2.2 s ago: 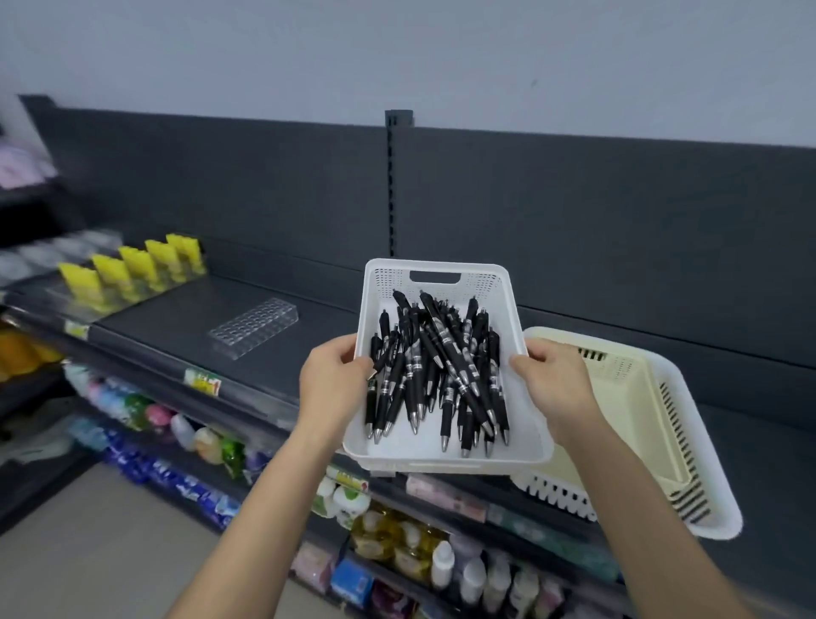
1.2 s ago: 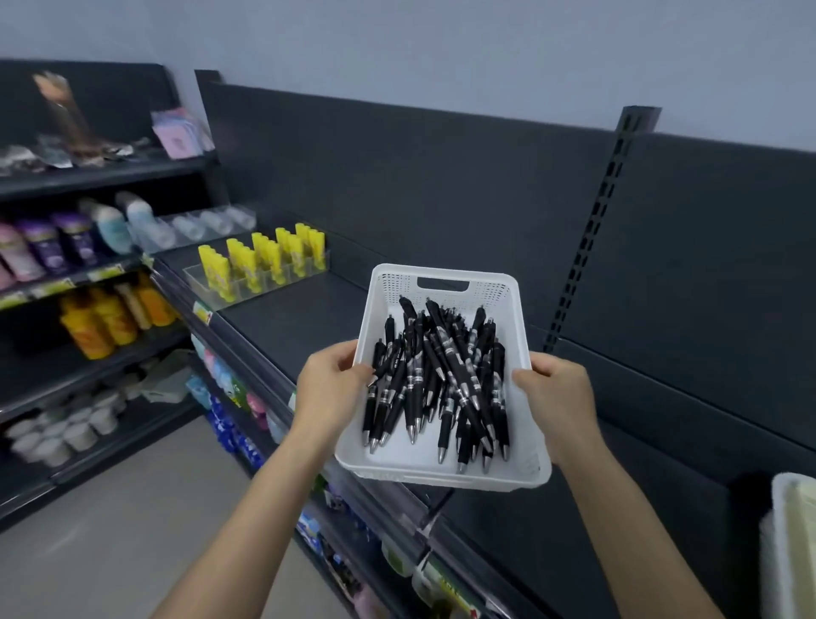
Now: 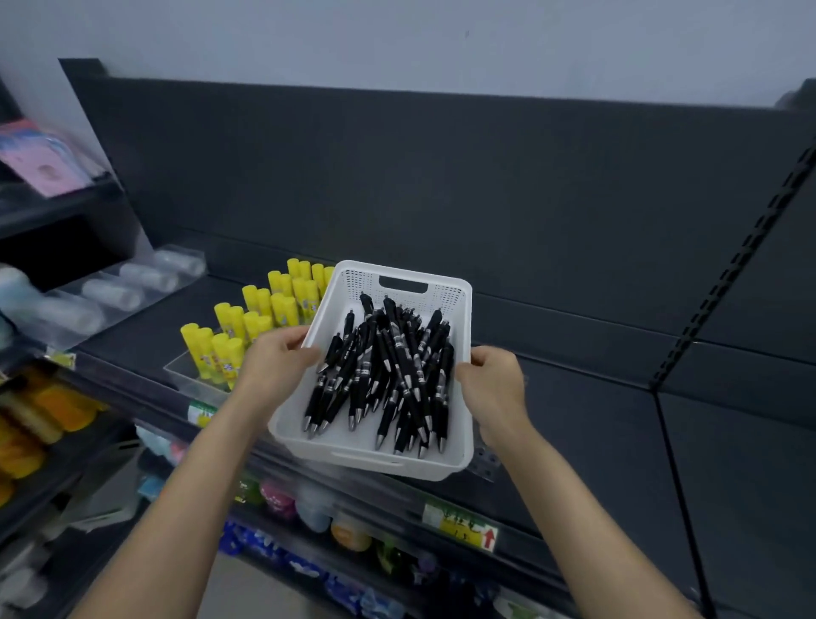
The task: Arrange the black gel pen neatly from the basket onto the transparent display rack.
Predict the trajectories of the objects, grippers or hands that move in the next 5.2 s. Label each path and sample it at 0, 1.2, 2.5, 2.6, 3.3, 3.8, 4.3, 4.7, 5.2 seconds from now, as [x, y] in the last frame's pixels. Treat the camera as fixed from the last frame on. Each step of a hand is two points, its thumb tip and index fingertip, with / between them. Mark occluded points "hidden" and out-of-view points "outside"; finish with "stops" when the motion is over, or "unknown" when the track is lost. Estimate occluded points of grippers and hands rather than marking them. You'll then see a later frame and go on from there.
white plastic basket: [385, 370] [367, 343] stops
bunch of black gel pens: hidden hidden [382, 323] [387, 321] [419, 337] [416, 337] [417, 339] [417, 339] [425, 345]
black gel pen: hidden hidden hidden hidden [497, 306] [502, 331] [491, 344] [488, 343] [483, 338]
black gel pen: hidden hidden hidden hidden [444, 308] [449, 308] [452, 312] [454, 312] [462, 324]
left hand: [319, 349]/[336, 334] [342, 328]/[344, 300] [384, 329]/[386, 321] [391, 325]/[397, 311] [435, 331]/[440, 320] [434, 336]/[434, 322] [436, 338]/[438, 324] [435, 338]/[439, 325] [441, 351]/[447, 335]
right hand: [470, 379]/[478, 376] [464, 360]/[458, 367] [456, 338]/[456, 323] [449, 331]/[449, 319] [498, 300]/[502, 303] [500, 328]/[505, 332] [488, 344]/[492, 344] [492, 329]/[505, 324] [463, 331]/[459, 330]

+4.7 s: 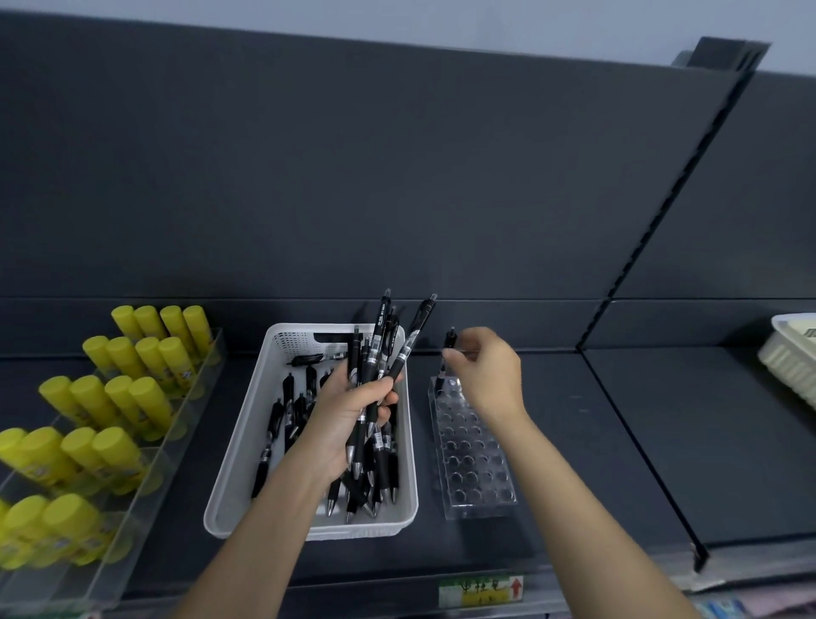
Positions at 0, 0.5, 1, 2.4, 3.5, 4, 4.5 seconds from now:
black gel pen: [409, 343] [425, 357] [495, 334] [452, 362] hidden [456, 358] [456, 358]
black gel pen: hidden hidden hidden [407, 375] [423, 378] [480, 349] [466, 358]
left hand: [395, 383]/[393, 363] [410, 399]/[409, 375] [403, 397]/[398, 380] [402, 392]/[399, 371] [408, 393]/[406, 372] [395, 384]/[395, 375] [392, 387]/[385, 375]
right hand: [449, 346]/[458, 334] [427, 364]/[421, 364] [494, 342]/[498, 339] [455, 357]/[454, 342] [424, 368]/[438, 380] [490, 334]/[487, 341] [473, 354]/[471, 358]

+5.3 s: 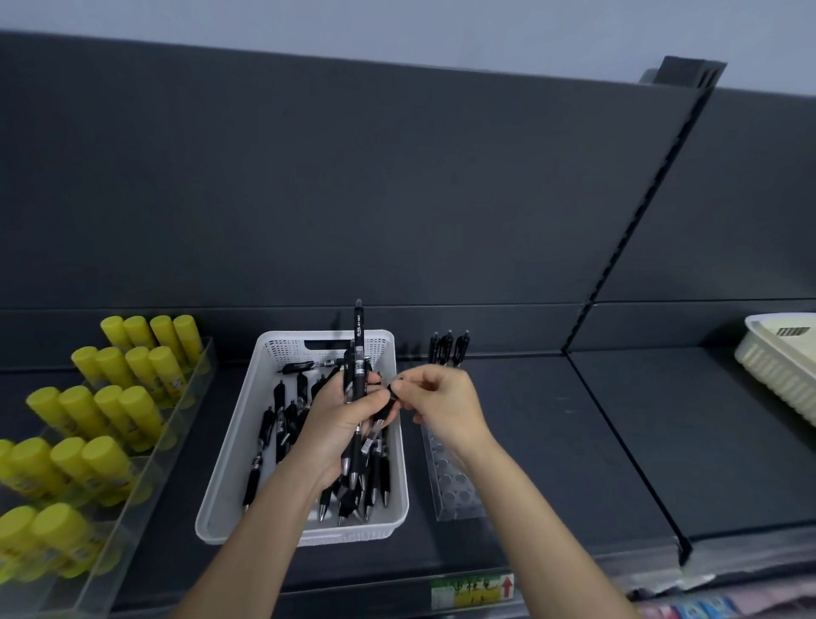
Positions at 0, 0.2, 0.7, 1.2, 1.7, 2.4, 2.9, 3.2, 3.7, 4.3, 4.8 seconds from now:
bunch of black gel pens: [356, 401] [356, 401] [354, 405] [354, 414] [353, 412] [360, 425] [358, 410] [363, 403] [378, 401] hidden hidden
black gel pen: [381, 416] [399, 398] [487, 343] [471, 361] [469, 357] [469, 357] [469, 357] [469, 357] [469, 357] hidden hidden
black gel pen: [358, 354] [357, 354] [361, 357] [388, 371] [394, 370] [452, 349] [438, 360] [433, 373] hidden hidden hidden
black gel pen: hidden hidden hidden hidden hidden hidden hidden hidden [399, 388] [474, 350] [451, 368]
black gel pen: hidden hidden hidden hidden hidden hidden hidden hidden hidden [360, 384] [376, 382]
left hand: [390, 393]/[380, 379] [386, 388]/[380, 382] [373, 375]/[382, 387] [376, 384]/[380, 388] [380, 382]/[384, 387] [377, 409]/[388, 395] [375, 398]/[382, 385] [376, 382]/[389, 374] [395, 397]/[405, 393] [373, 384]/[384, 388] [376, 390]/[388, 379]
right hand: [395, 381]/[392, 388] [416, 363]/[413, 368] [506, 309]/[501, 309] [486, 331]/[483, 328] [484, 340]/[496, 323] [454, 341]/[459, 347] [440, 352]/[443, 351] [434, 372]/[445, 383] [427, 372]/[436, 374] [482, 333]/[479, 336] [453, 362]/[461, 373]

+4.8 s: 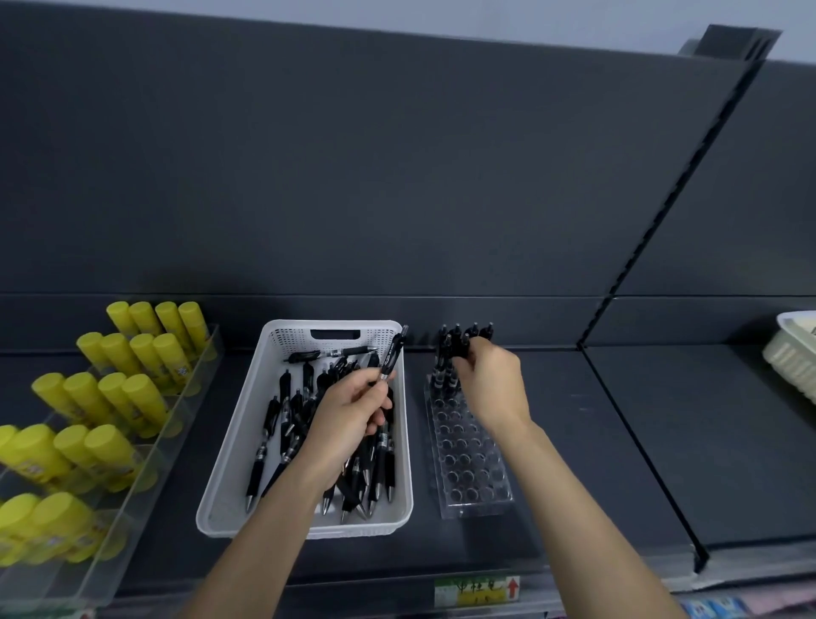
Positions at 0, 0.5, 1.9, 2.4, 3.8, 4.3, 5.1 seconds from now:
black gel pen: [383, 375] [413, 377] [473, 360] hidden hidden hidden hidden
bunch of black gel pens: hidden hidden [317, 425] [309, 399] [355, 357] [364, 360] [387, 381]
black gel pen: hidden hidden hidden hidden [504, 348] [485, 361] hidden
black gel pen: hidden hidden hidden hidden [362, 334] [375, 333] [414, 358]
left hand: [381, 384]/[395, 373] [403, 398]/[419, 392] [340, 418]/[319, 409] [322, 400]/[308, 407] [372, 355]/[366, 372] [383, 361]/[382, 372] [411, 383]/[406, 388]
right hand: [463, 356]/[471, 368] [421, 374]/[425, 374] [472, 359]/[477, 355] [488, 366]/[477, 371] [514, 337]/[515, 357] [495, 354]/[504, 369] [421, 352]/[422, 364]

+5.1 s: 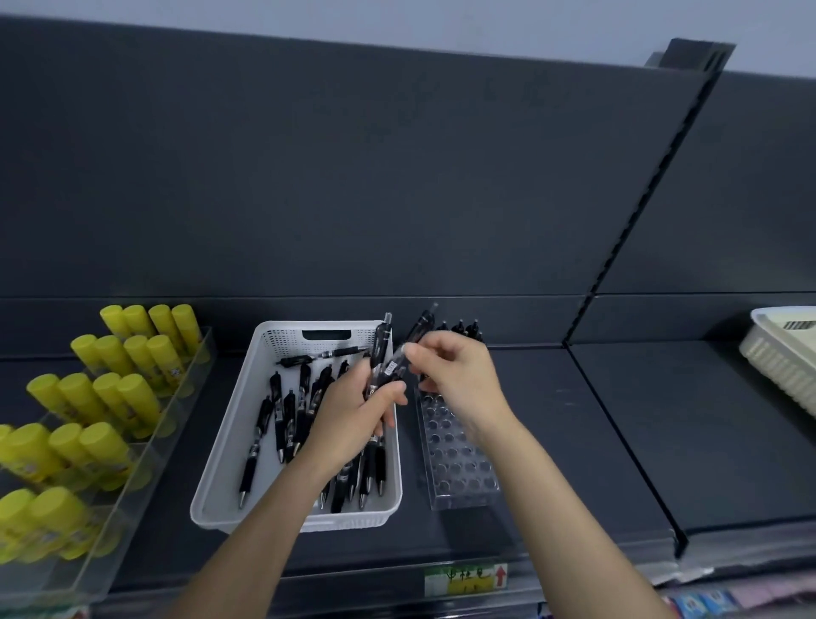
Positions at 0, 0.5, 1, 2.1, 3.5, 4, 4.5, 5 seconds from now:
bunch of black gel pens: [376, 376] [356, 380] [344, 373] [360, 392] [346, 371] hidden hidden hidden
black gel pen: [402, 354] [459, 352] [434, 370] hidden hidden hidden hidden hidden
black gel pen: hidden [360, 363] [346, 357] [471, 347] hidden hidden hidden hidden
black gel pen: hidden hidden hidden hidden [366, 415] [447, 371] [463, 370] [460, 374]
black gel pen: hidden hidden hidden hidden [344, 345] [347, 349] [379, 363] [391, 361]
left hand: [399, 378]/[395, 382] [376, 374]/[368, 386] [363, 368]/[362, 372] [392, 379]/[379, 399] [344, 317]/[364, 325] [353, 320]/[365, 319] [383, 337]/[390, 324] [392, 336]/[396, 326]
right hand: [408, 347]/[410, 359] [465, 340]/[465, 353] [438, 369]/[454, 387] [485, 321]/[491, 331] [359, 430]/[370, 414] [434, 386]/[448, 405] [469, 380]/[470, 389] [456, 387]/[464, 391]

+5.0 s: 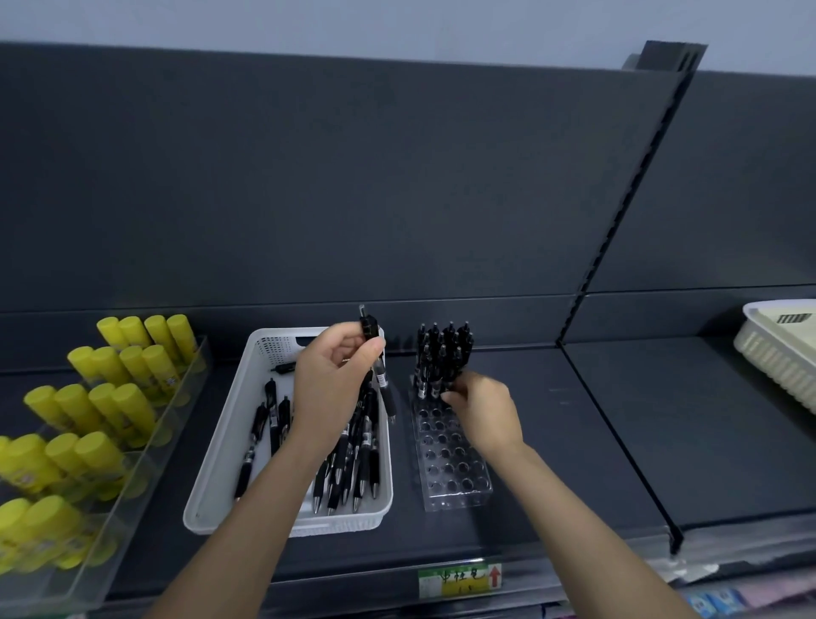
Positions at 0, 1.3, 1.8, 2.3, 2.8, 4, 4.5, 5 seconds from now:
black gel pen: [377, 364] [482, 363] [464, 375] [462, 375] [462, 375] [462, 375] hidden hidden
bunch of black gel pens: hidden hidden [334, 412] [319, 414] [320, 416] [327, 392] [343, 384] [357, 393]
black gel pen: hidden hidden hidden hidden hidden [359, 360] [420, 343] [441, 380]
left hand: [379, 339]/[382, 328] [353, 396]/[335, 373] [354, 419]/[335, 383] [347, 407]/[311, 385] [348, 428]/[321, 418] [353, 394]/[350, 405] [364, 376]/[366, 377] [370, 396]/[373, 389]
right hand: [448, 388]/[455, 392] [480, 374]/[481, 379] [464, 388]/[466, 389] [469, 393]/[463, 397] [388, 400]/[377, 367] [365, 357]/[356, 367] [421, 337]/[423, 351] [439, 375]/[450, 392]

